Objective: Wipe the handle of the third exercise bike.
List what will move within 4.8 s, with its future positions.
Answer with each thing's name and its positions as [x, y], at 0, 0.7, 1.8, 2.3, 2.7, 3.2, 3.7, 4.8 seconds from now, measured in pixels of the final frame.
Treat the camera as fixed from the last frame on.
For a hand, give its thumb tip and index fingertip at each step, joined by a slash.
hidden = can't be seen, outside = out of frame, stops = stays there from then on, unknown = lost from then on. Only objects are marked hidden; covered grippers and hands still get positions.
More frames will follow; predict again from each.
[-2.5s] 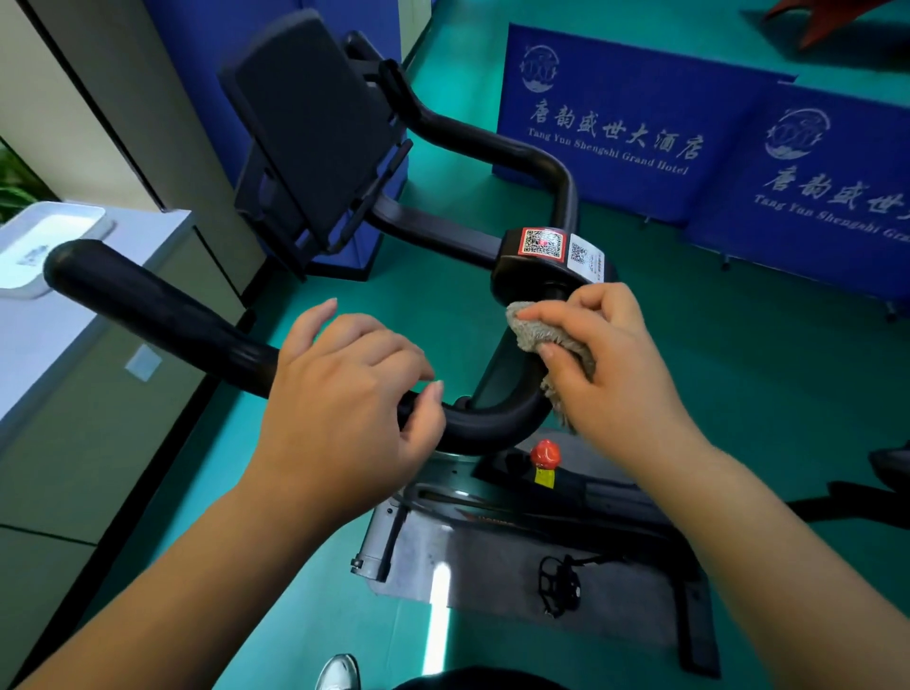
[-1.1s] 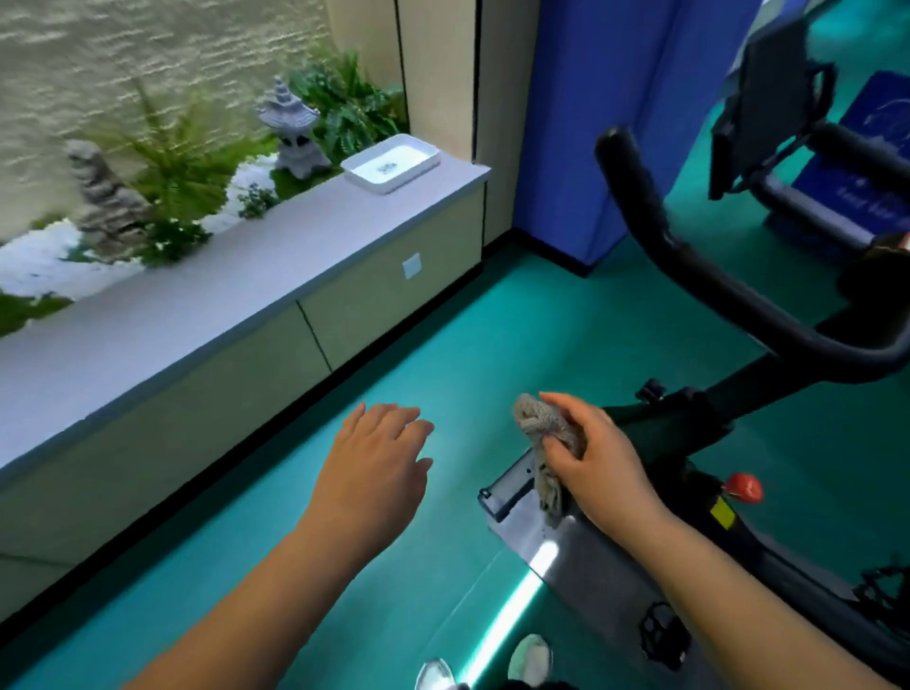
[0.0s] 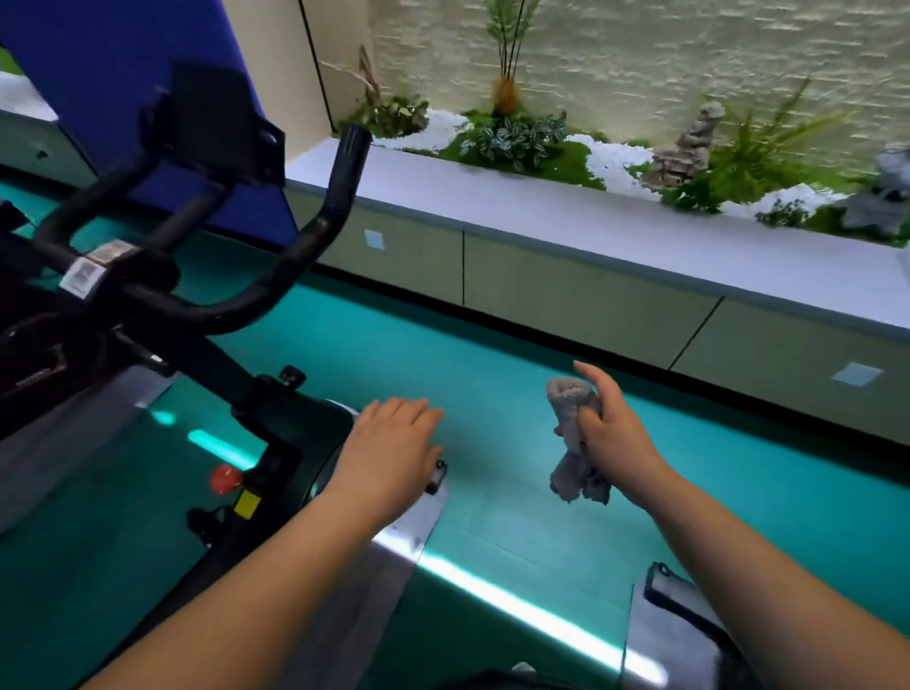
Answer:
gray cleaning cloth: [574, 438] [374, 484] [266, 271] [284, 258] [285, 251] [279, 255] [282, 255] [313, 234]
left hand: [443, 436]/[442, 393] [220, 492]/[237, 440] [145, 272]/[163, 240] [159, 272]/[186, 254] [185, 272]/[215, 256] [185, 251]/[198, 230] [174, 235]/[200, 231] [177, 237]/[188, 210]
right hand: [585, 410]/[570, 367] [363, 439]/[369, 413] [248, 271]/[263, 230] [273, 263]/[269, 241] [280, 254]/[267, 228] [270, 263]/[261, 234] [270, 261]/[266, 237] [303, 238]/[292, 212]

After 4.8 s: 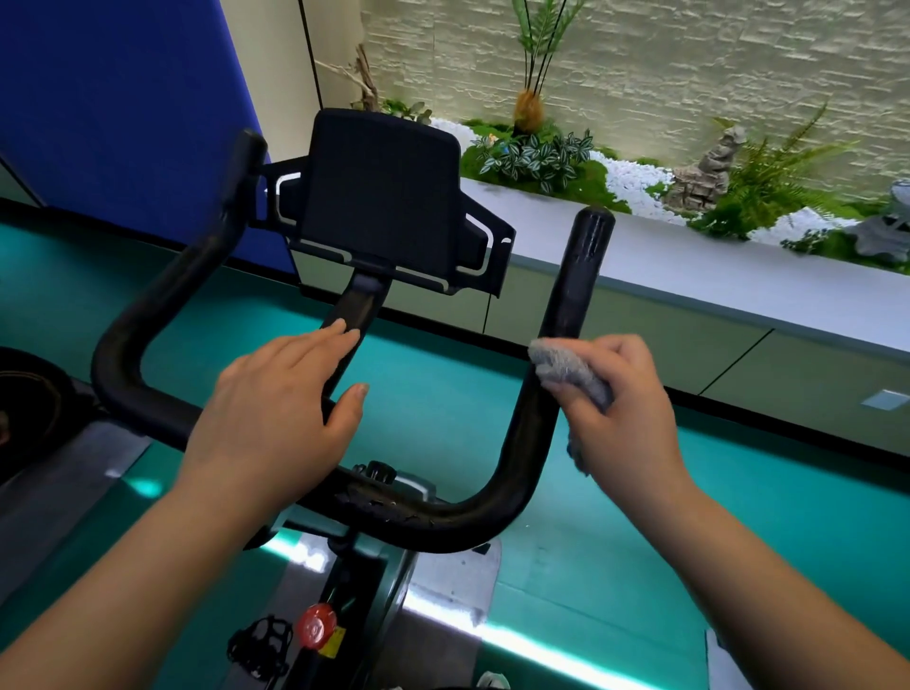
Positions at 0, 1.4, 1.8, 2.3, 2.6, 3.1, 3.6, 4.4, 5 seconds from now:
gray cleaning cloth: [572, 376] [584, 257] [582, 276] [571, 288] [545, 388] [540, 427] [531, 449] [454, 514] [383, 514]
left hand: [362, 383]/[355, 330] [352, 370]/[350, 300] [351, 370]/[349, 300] [351, 371]/[349, 301] [352, 371]/[348, 301] [350, 373]/[347, 307] [340, 382]/[345, 330] [292, 421]/[320, 373] [272, 423]/[314, 378]
right hand: [546, 376]/[536, 343] [564, 259]/[559, 233] [562, 280]/[558, 247] [550, 292]/[547, 267] [518, 394]/[509, 372] [509, 433]/[500, 408] [505, 458]/[496, 428] [421, 527]/[428, 484] [353, 523]/[373, 472]

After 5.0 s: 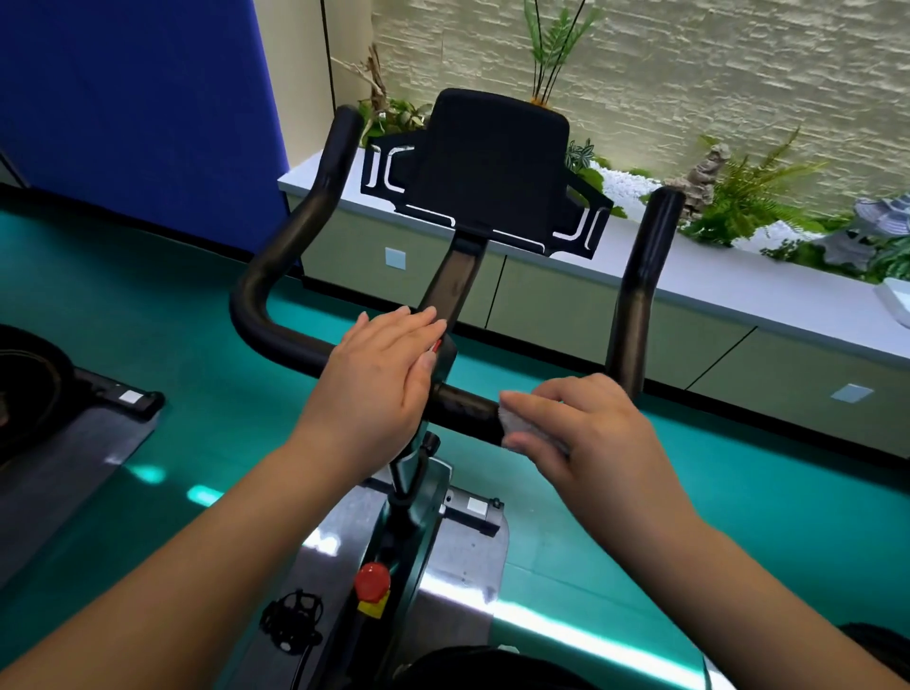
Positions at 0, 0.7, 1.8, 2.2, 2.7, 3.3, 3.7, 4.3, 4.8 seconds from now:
gray cleaning cloth: [526, 425] [462, 406] [514, 412] [548, 418] [523, 396] [596, 403] [624, 351] [636, 444] [590, 492]
left hand: [428, 349]/[442, 320] [415, 351]/[438, 325] [412, 351]/[436, 327] [413, 350]/[437, 325] [426, 359]/[440, 332] [445, 373]/[462, 355] [468, 366]/[474, 355] [473, 354]/[472, 347] [472, 352]/[478, 349]
right hand: [507, 430]/[507, 396] [435, 431]/[456, 398] [461, 369]/[487, 398] [477, 382]/[502, 403] [483, 399]/[483, 402] [591, 402]/[588, 419] [610, 346]/[598, 338] [640, 406]/[643, 383] [625, 444]/[615, 429]

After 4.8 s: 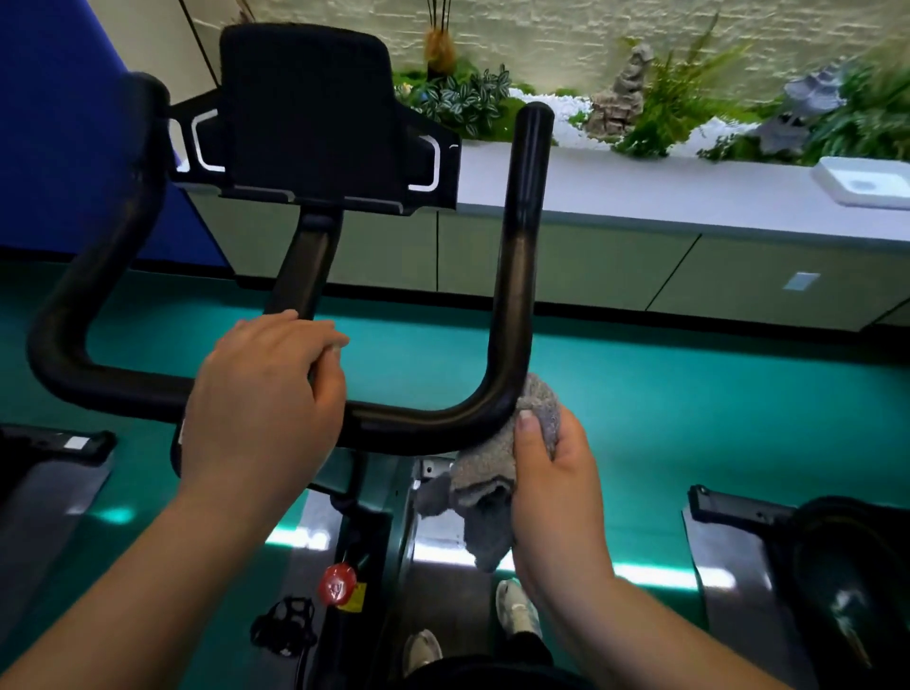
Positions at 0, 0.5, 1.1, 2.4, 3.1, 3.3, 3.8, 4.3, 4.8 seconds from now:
gray cleaning cloth: [492, 472] [458, 500] [419, 525] [461, 524] [467, 515] [492, 492] [533, 411] [539, 340] [544, 236]
left hand: [324, 349]/[339, 341] [303, 367]/[325, 355] [274, 370]/[301, 353] [282, 362]/[301, 350] [341, 380]/[354, 366] [376, 373]/[387, 353] [512, 326]/[507, 272] [522, 286]/[510, 240] [527, 243]/[513, 188]
right hand: [523, 410]/[511, 396] [483, 447]/[479, 437] [430, 467]/[427, 457] [463, 461]/[449, 450] [470, 455]/[461, 433] [493, 438]/[482, 411] [527, 362]/[507, 337] [526, 295]/[505, 279] [538, 194]/[514, 178]

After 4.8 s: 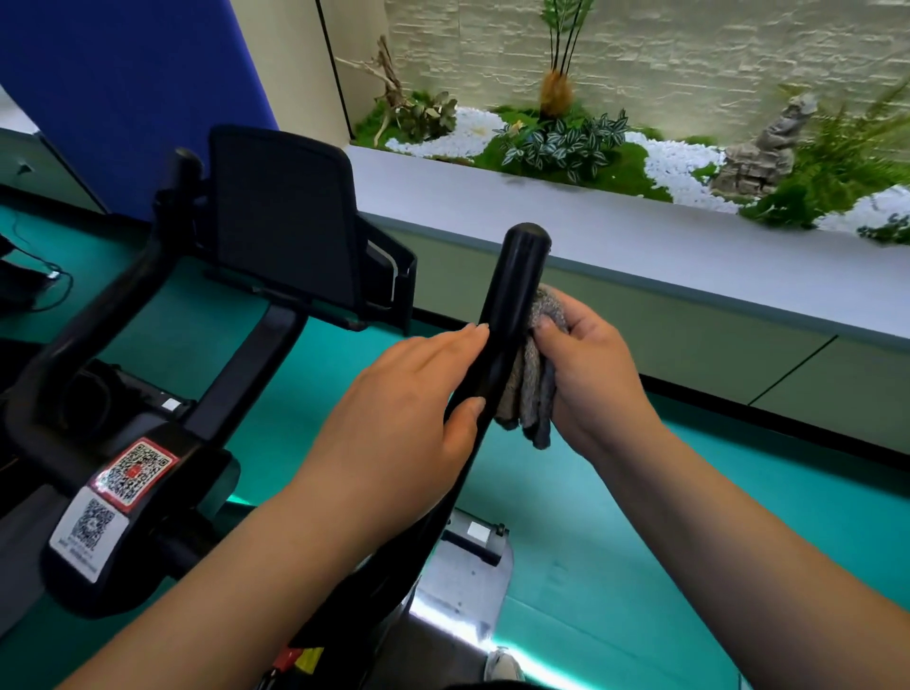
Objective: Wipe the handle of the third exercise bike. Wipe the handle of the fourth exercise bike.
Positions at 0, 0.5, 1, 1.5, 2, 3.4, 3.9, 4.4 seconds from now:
gray cleaning cloth: [532, 370] [543, 352] [552, 281] [533, 271] [476, 393] [835, 564] [810, 461] [722, 339]
left hand: [474, 398]/[483, 322] [498, 368]/[504, 265] [494, 380]/[494, 271] [464, 403]/[471, 350] [437, 460]/[453, 406] [782, 525]/[794, 493] [786, 425]/[764, 426] [701, 332]/[706, 330]
right hand: [533, 320]/[509, 296] [540, 305]/[519, 275] [555, 251]/[529, 226] [526, 270]/[499, 232] [467, 391]/[455, 360] [840, 499]/[810, 488] [806, 408]/[775, 394] [733, 303]/[705, 323]

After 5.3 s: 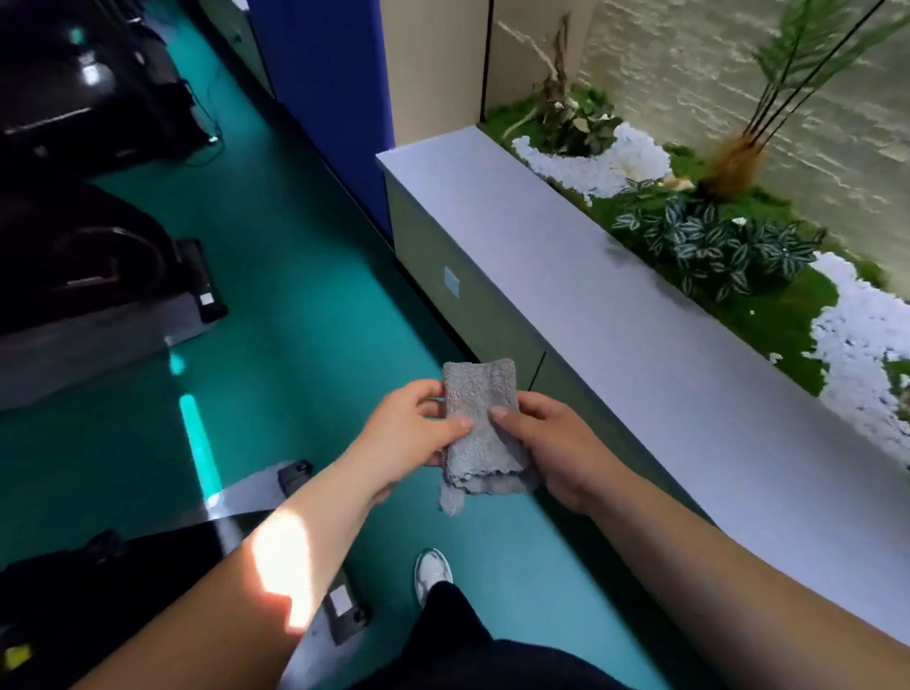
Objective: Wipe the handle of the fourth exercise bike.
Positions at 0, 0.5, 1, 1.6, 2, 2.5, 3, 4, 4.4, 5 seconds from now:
gray cleaning cloth: [482, 430] [393, 297] [371, 246] [270, 193] [204, 188] [107, 177] outside outside outside outside
left hand: [470, 421]/[466, 400] [377, 321]/[382, 302] [334, 211]/[326, 196] [241, 197]/[239, 186] [157, 198]/[161, 192] [108, 236]/[93, 248] [53, 273]/[16, 297] outside outside outside
right hand: [491, 416]/[481, 409] [399, 289]/[373, 306] [362, 221]/[361, 236] [254, 189]/[256, 186] [184, 188]/[178, 188] [93, 179]/[90, 185] outside outside outside outside

